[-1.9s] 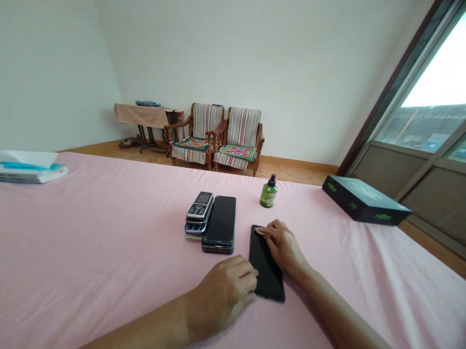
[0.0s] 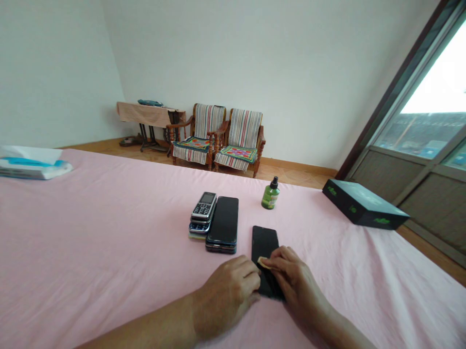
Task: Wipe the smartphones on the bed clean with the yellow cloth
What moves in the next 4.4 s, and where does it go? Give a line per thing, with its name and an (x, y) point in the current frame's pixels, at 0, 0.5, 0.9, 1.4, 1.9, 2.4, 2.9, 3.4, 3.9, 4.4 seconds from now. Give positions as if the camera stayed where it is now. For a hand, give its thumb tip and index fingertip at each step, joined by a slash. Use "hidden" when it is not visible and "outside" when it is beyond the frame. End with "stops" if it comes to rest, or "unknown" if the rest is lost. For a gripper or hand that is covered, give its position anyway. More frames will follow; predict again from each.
yellow cloth: (264, 262) (258, 226) (255, 238) (255, 273) (274, 284) (278, 236) (282, 267) (284, 308) (278, 247) (276, 253)
left hand: (260, 300)/(260, 298) (254, 292)/(259, 300) (257, 294)/(260, 301) (246, 294)/(262, 275) (255, 302)/(265, 282) (260, 304)/(262, 284) (261, 302)/(262, 284) (261, 302)/(262, 284) (257, 300)/(266, 273) (250, 297)/(265, 272)
right hand: (270, 266)/(258, 272) (262, 225)/(254, 225) (263, 240)/(250, 240) (266, 280)/(246, 279) (280, 289)/(265, 284) (279, 237)/(271, 238) (286, 272)/(276, 277) (289, 309)/(281, 324) (277, 249)/(270, 251) (272, 255)/(267, 256)

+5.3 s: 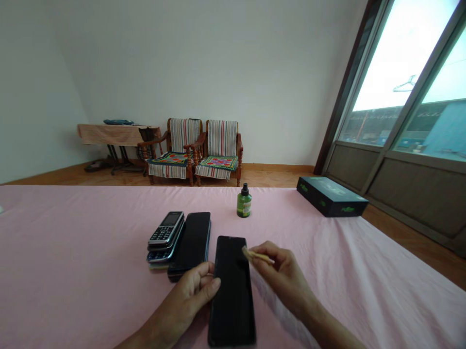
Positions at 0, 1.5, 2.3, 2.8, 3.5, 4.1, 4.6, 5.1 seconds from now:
yellow cloth: (256, 255) (309, 252) (259, 263) (222, 291) (221, 300) (225, 302) (221, 303) (218, 308)
black smartphone: (232, 288) hidden (279, 233) stops
right hand: (251, 256)/(248, 258) (301, 247)/(300, 248) (258, 264)/(253, 264) (222, 293)/(217, 294) (220, 296)/(227, 253) (218, 315)/(214, 276) (230, 324)/(210, 274) (227, 317)/(208, 312)

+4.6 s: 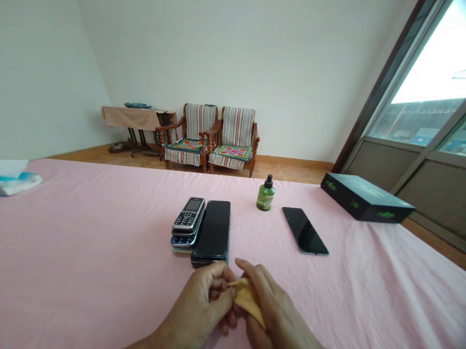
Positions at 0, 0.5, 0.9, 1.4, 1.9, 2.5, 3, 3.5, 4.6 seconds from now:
yellow cloth: (248, 297) (245, 302) (250, 282) (257, 282) (277, 264) (279, 257) (271, 258) (279, 307) (293, 328)
black smartphone with scuffed corner: (213, 229) (213, 229) (213, 229) (215, 228) (232, 257) (254, 288) (265, 291) (264, 289) (265, 281)
left hand: (246, 284)/(237, 291) (244, 281)/(235, 294) (226, 281)/(232, 279) (213, 268)/(228, 249) (237, 308)/(251, 292) (250, 343)/(253, 319) outside/(268, 324) outside/(270, 323) (252, 340)/(258, 303)
right hand: (254, 318)/(234, 265) (252, 311)/(233, 303) (260, 292)/(239, 288) (260, 287)/(245, 283) (275, 267)/(265, 257) (274, 255)/(268, 253) (275, 264)/(267, 270) (280, 315)/(279, 336) (294, 334)/outside

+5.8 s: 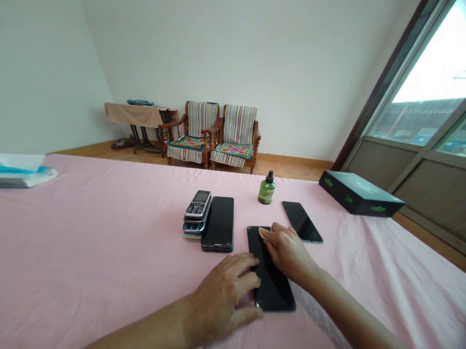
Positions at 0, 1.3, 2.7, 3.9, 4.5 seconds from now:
yellow cloth: (264, 235) (253, 235) (257, 277) (263, 303) (258, 258)
left hand: (265, 321)/(263, 291) (266, 324)/(263, 295) (259, 323)/(260, 273) (267, 317)/(261, 287) (265, 312)/(263, 312)
right hand: (269, 240)/(265, 247) (260, 240)/(253, 247) (273, 289)/(261, 298) (287, 309)/(271, 329) (269, 265)/(260, 275)

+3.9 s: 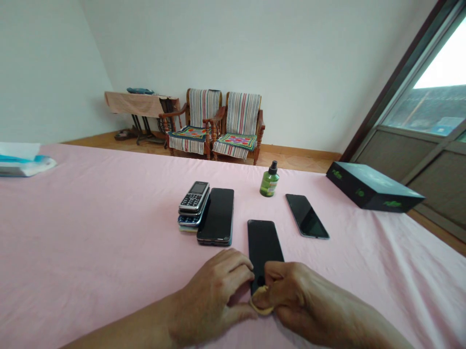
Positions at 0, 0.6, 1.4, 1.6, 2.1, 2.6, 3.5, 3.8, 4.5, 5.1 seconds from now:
yellow cloth: (261, 302) (257, 253) (267, 225) (280, 228) (277, 229) (288, 269) (268, 249) (269, 248) (266, 232) (263, 301)
left hand: (265, 318)/(259, 285) (263, 313)/(260, 312) (264, 314)/(256, 314) (265, 314)/(259, 314) (261, 314)/(255, 313) (264, 311)/(259, 311) (261, 301)/(259, 300) (259, 300)/(260, 299) (262, 302)/(254, 309) (256, 298)/(252, 295)
right hand: (287, 310)/(268, 332) (269, 261)/(259, 271) (272, 229)/(266, 232) (283, 229)/(280, 237) (279, 231)/(275, 236) (290, 275)/(280, 270) (278, 260)/(267, 262) (277, 258)/(263, 258) (270, 238)/(261, 241) (268, 314)/(253, 311)

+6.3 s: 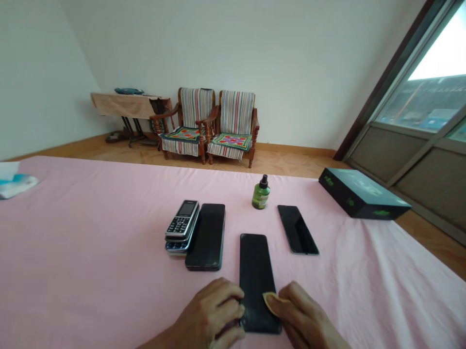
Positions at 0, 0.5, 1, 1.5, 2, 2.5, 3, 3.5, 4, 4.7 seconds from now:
yellow cloth: (272, 302) (255, 232) (265, 258) (273, 299) (249, 236) (246, 278) (248, 326) (251, 330) (257, 335) (259, 332)
black smartphone with scuffed corner: (258, 280) (258, 280) (263, 290) (261, 286) (259, 287) (258, 284) stops
left hand: (247, 329)/(250, 328) (247, 329)/(249, 326) (248, 338)/(252, 329) (248, 335)/(250, 332) (250, 337)/(249, 335) (247, 336)/(248, 335) (250, 336)/(246, 313) outside/(255, 312) outside/(255, 327) (248, 335)/(254, 326)
right hand: outside (255, 228)/(247, 232) (271, 264)/(257, 262) (282, 305)/(265, 300) (250, 238)/(240, 239) (250, 286)/(238, 293) (251, 342)/(236, 337) (261, 344)/(242, 335) outside outside/(253, 344)

